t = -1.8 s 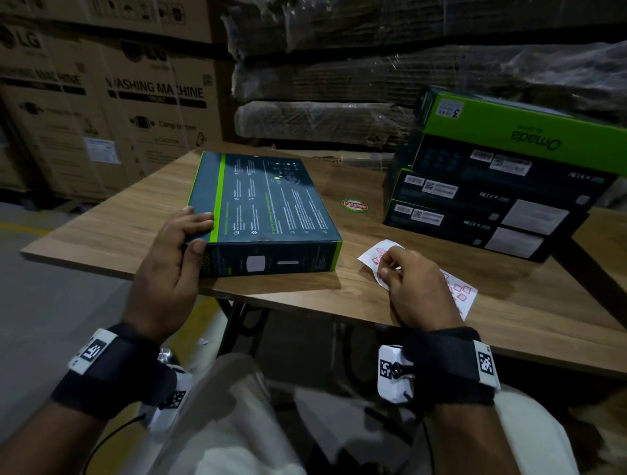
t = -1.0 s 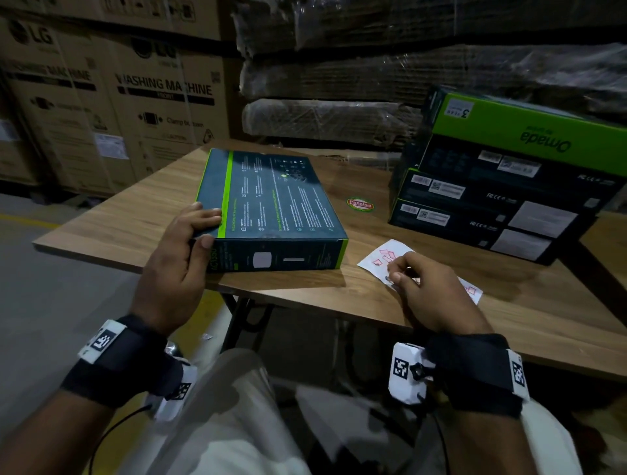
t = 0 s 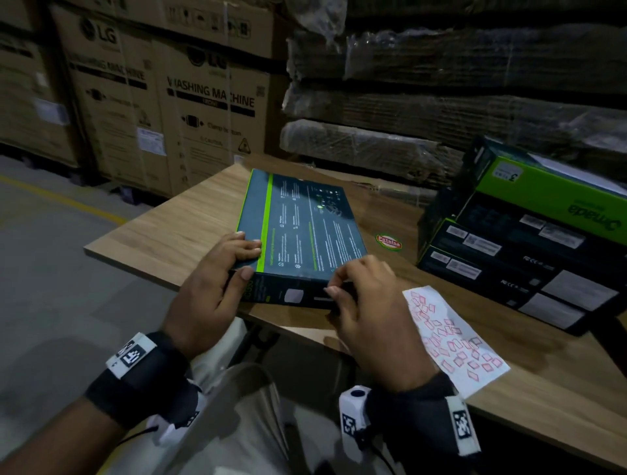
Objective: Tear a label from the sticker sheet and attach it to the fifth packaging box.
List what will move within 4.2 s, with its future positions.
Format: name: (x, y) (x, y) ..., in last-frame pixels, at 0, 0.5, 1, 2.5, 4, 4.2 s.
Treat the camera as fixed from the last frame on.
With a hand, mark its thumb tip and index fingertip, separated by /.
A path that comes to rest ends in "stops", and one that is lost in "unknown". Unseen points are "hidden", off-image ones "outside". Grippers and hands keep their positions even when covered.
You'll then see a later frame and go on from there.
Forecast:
small red and white label: (330, 288) hidden hidden hidden (306, 277) (304, 276)
right hand: (330, 289)/(334, 289) (306, 280)/(312, 278) (307, 280)/(310, 277) (323, 297)/(307, 278) (306, 283)/(307, 266) (309, 278)/(308, 273)

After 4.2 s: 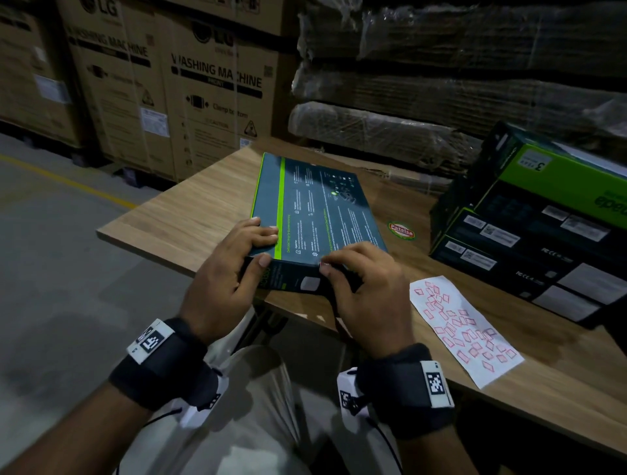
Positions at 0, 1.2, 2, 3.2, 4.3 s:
left hand: (265, 253)/(274, 238) (263, 255)/(274, 240) (264, 255)/(274, 239) (312, 266)/(312, 249) (256, 259)/(273, 240)
right hand: (328, 266)/(326, 262) (323, 270)/(327, 254) (324, 272)/(325, 268) (340, 270)/(342, 274) (390, 283)/(382, 269)

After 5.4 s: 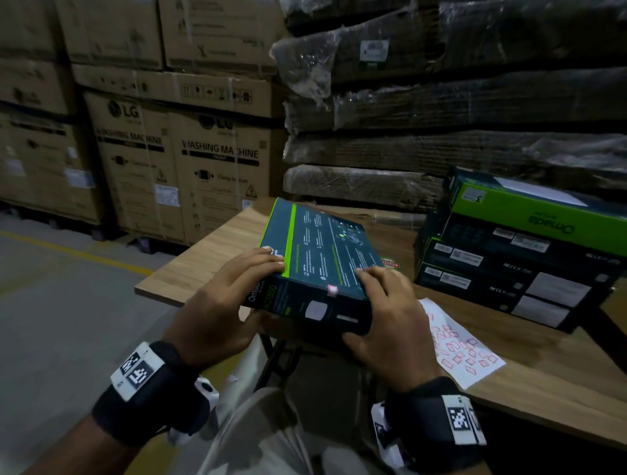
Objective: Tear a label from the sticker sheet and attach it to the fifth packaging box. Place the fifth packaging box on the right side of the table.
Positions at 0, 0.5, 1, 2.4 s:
teal and green packaging box: (315, 260) (346, 217) (384, 137) (556, 166)
small red and white label: (332, 291) (360, 240) (397, 147) hidden
left hand: (268, 308)/(279, 263) (307, 248)/(312, 204) (348, 145)/(345, 85) (499, 162)/(469, 159)
right hand: (346, 335)/(361, 271) (370, 284)/(389, 232) (404, 191)/(418, 157) outside

